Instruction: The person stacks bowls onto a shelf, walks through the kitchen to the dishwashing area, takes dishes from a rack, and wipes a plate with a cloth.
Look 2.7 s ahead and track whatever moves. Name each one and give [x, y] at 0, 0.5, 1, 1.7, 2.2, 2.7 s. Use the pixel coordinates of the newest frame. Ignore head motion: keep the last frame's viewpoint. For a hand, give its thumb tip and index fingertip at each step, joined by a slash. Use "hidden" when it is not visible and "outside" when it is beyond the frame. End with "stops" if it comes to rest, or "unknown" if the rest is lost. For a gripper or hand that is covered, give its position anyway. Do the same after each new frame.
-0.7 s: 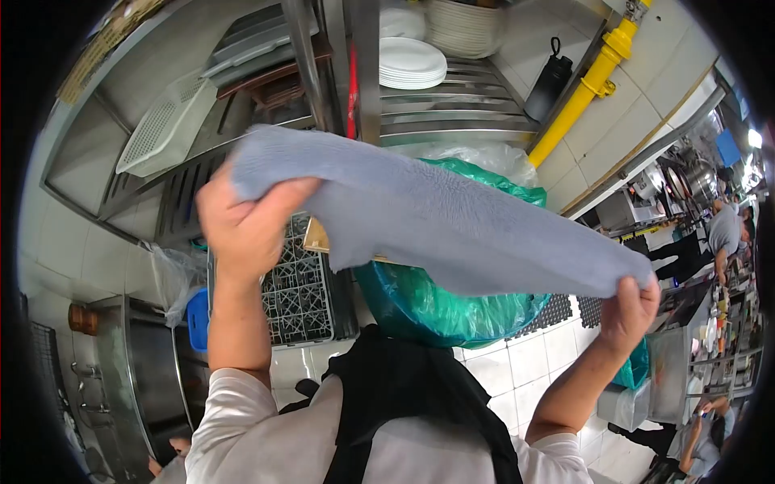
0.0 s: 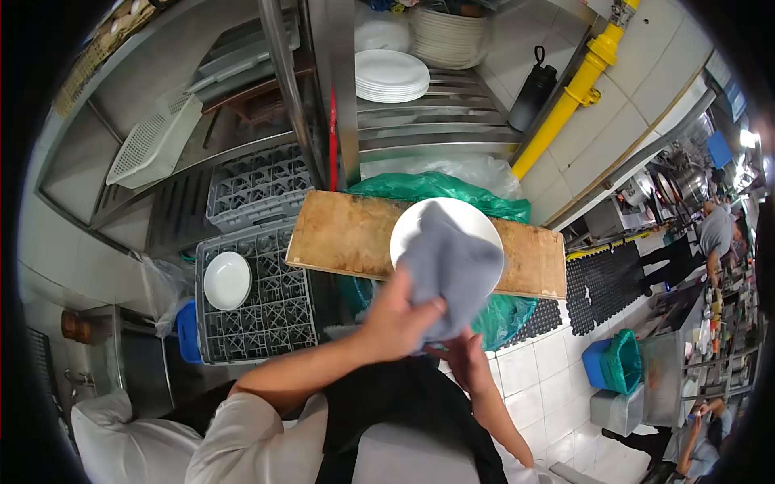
gray-blue cloth: [446, 276] [514, 264] [414, 238] [420, 242] [447, 235] [464, 290]
left hand: [436, 300]/[439, 256] [411, 257]/[403, 236] [394, 238]/[391, 239] [397, 238]/[396, 238] [402, 241]/[402, 237] [405, 233]/[405, 231]
right hand: [474, 327]/[455, 311] [507, 248]/[517, 210] [412, 241]/[427, 208] [415, 254]/[425, 227] [438, 243]/[451, 209] [468, 293]/[468, 269]

